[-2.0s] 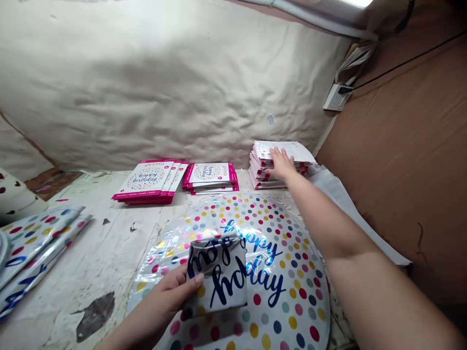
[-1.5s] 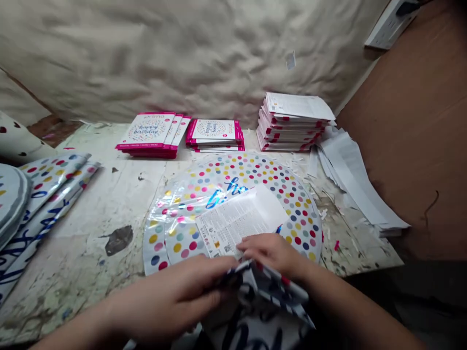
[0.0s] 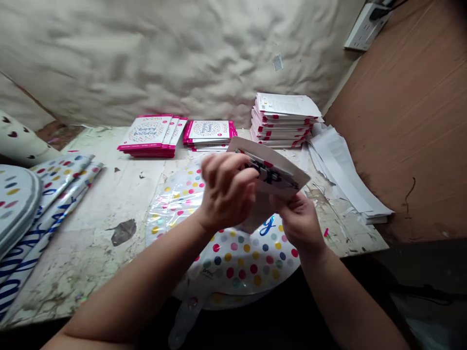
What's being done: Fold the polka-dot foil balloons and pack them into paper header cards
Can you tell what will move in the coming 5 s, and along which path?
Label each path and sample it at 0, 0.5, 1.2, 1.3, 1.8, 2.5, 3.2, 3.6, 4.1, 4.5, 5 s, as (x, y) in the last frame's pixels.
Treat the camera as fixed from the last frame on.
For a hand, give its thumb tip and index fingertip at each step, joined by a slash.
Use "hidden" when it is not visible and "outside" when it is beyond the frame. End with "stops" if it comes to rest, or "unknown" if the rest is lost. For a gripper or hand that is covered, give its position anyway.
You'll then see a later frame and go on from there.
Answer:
white and pink paper header card: (267, 183) (240, 208) (242, 257) (241, 258) (247, 258) (230, 231) (236, 219) (233, 227) (238, 222) (240, 216) (227, 218)
left hand: (247, 190)/(250, 175) (225, 207)/(225, 188) (227, 244)/(223, 263) (227, 244)/(224, 264) (231, 244)/(232, 256) (234, 282)/(246, 293) (224, 245)/(230, 238) (219, 264)/(234, 252) (231, 265)/(232, 266) (232, 254)/(242, 248) (224, 243)/(229, 250)
right hand: (275, 197)/(274, 185) (266, 181)/(260, 177) (231, 233)/(228, 238) (234, 230)/(230, 235) (239, 231)/(235, 235) (328, 186)/(329, 188) (245, 248)/(242, 243) (247, 251)/(237, 239) (254, 258)/(245, 259) (250, 247)/(245, 239) (244, 251)/(235, 240)

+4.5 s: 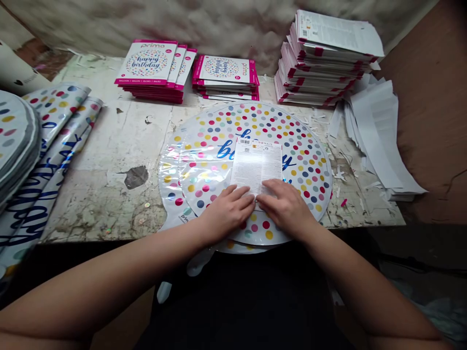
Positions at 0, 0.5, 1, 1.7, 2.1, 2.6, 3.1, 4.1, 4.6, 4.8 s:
white and pink paper header card: (257, 172) (246, 170) (244, 166) (300, 162) (260, 77) (232, 67) (235, 71) stops
polka-dot foil balloon: (257, 141) (257, 141) (257, 141) (257, 141) (257, 141) (257, 141) (259, 164) (256, 166) (257, 173) (253, 146)
left hand: (244, 209)/(254, 205) (239, 197)/(244, 204) (230, 185)/(233, 193) (254, 169)/(266, 144) (229, 84)/(240, 75) (241, 97)/(249, 83) (254, 242)/(255, 246) (191, 205)/(212, 179) (193, 185)/(207, 165) (194, 158)/(203, 140)
right hand: (263, 205)/(258, 197) (261, 207)/(250, 196) (246, 206)/(236, 184) (322, 156)/(330, 127) (324, 144)/(331, 128) (287, 230)/(272, 217) (275, 202)/(266, 186) (295, 224)/(276, 213) (324, 183)/(315, 175) (321, 153)/(319, 159)

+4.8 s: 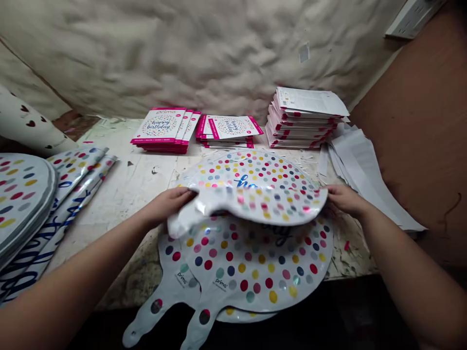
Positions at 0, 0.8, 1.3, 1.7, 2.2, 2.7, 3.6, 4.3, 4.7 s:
polka-dot foil balloon: (252, 194) (255, 190) (241, 193) (244, 201) (243, 194) (238, 197) (260, 138) (249, 246) (248, 239)
left hand: (198, 210)/(206, 192) (239, 227)/(239, 202) (270, 233)/(260, 204) (221, 246)/(216, 216) (181, 200)/(184, 196) (193, 229)/(197, 220) (202, 224)/(207, 211) (233, 193)/(235, 185) (210, 166)/(205, 165)
right hand: (316, 196)/(315, 200) (269, 213)/(271, 194) (308, 175)/(300, 175) (196, 204)/(190, 193) (213, 206)/(209, 199) (214, 212)/(213, 214) (301, 184)/(290, 178) (273, 269)/(259, 263) (274, 265)/(259, 259)

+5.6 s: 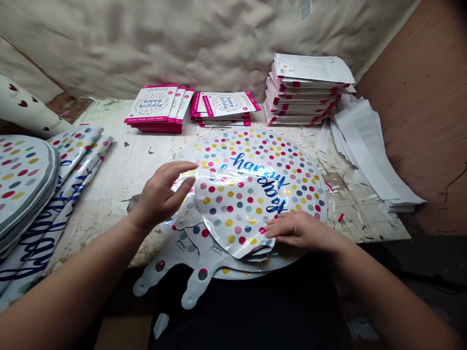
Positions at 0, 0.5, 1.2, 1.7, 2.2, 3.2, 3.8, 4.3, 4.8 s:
polka-dot foil balloon: (237, 206) (248, 170) (237, 204) (242, 207) (234, 192) (233, 197) (245, 217) (243, 194) (241, 188)
left hand: (192, 180)/(198, 166) (245, 204)/(245, 187) (180, 151)/(182, 142) (261, 208)/(270, 188) (209, 187)/(214, 172) (233, 215)/(240, 194) (223, 225)/(233, 222) (231, 196)/(226, 188) (225, 185)/(223, 173)
right hand: (277, 240)/(266, 240) (294, 120)/(294, 127) (275, 229)/(261, 228) (280, 225)/(270, 205) (273, 185)/(277, 198) (261, 230)/(249, 220) (261, 229)/(253, 225) (257, 184)/(259, 195) (239, 189)/(244, 171)

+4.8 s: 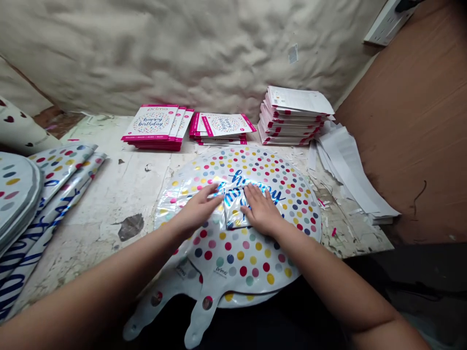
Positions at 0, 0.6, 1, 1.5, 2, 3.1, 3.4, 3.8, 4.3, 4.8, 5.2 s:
polka-dot foil balloon: (241, 206) (228, 198) (262, 195) (291, 192) (293, 199) (252, 171) (252, 184) hidden hidden hidden hidden
white and pink paper header card: (300, 100) (300, 99) (252, 203) (244, 223) (241, 221) (254, 191) (254, 197) (254, 215) (250, 252) (254, 258) (236, 221)
right hand: (240, 208)/(243, 189) (287, 120)/(287, 100) (257, 213)/(245, 208) (297, 194)/(297, 196) (295, 204)/(294, 206) (264, 200)/(272, 177) (262, 207)/(272, 175) (278, 193)/(274, 182) (240, 229)/(234, 230) (243, 232)/(239, 236) (326, 189)/(325, 193)

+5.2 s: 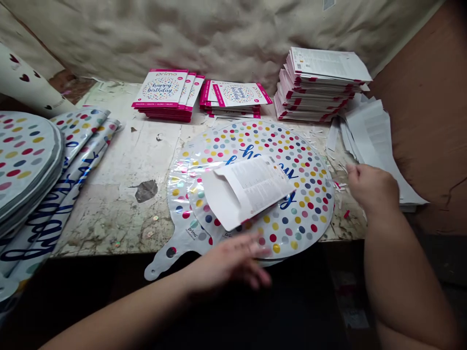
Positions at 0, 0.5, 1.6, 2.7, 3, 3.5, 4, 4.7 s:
white and pink paper header card: (246, 190) (256, 187) (245, 180) (255, 162) (318, 113) (238, 82) (238, 75) (237, 87)
left hand: (255, 235)/(265, 238) (241, 228)/(248, 212) (233, 197)/(234, 202) (236, 157)/(236, 159) (263, 143)/(260, 109) (246, 106)/(248, 93) (242, 111)/(243, 94) (256, 250)/(256, 248)
right hand: (346, 167)/(344, 172) (254, 232)/(251, 214) (255, 222)/(243, 207) (321, 181)/(317, 182) (312, 154)/(307, 141) (321, 183)/(320, 171) (285, 239)/(272, 225) (300, 239)/(285, 237)

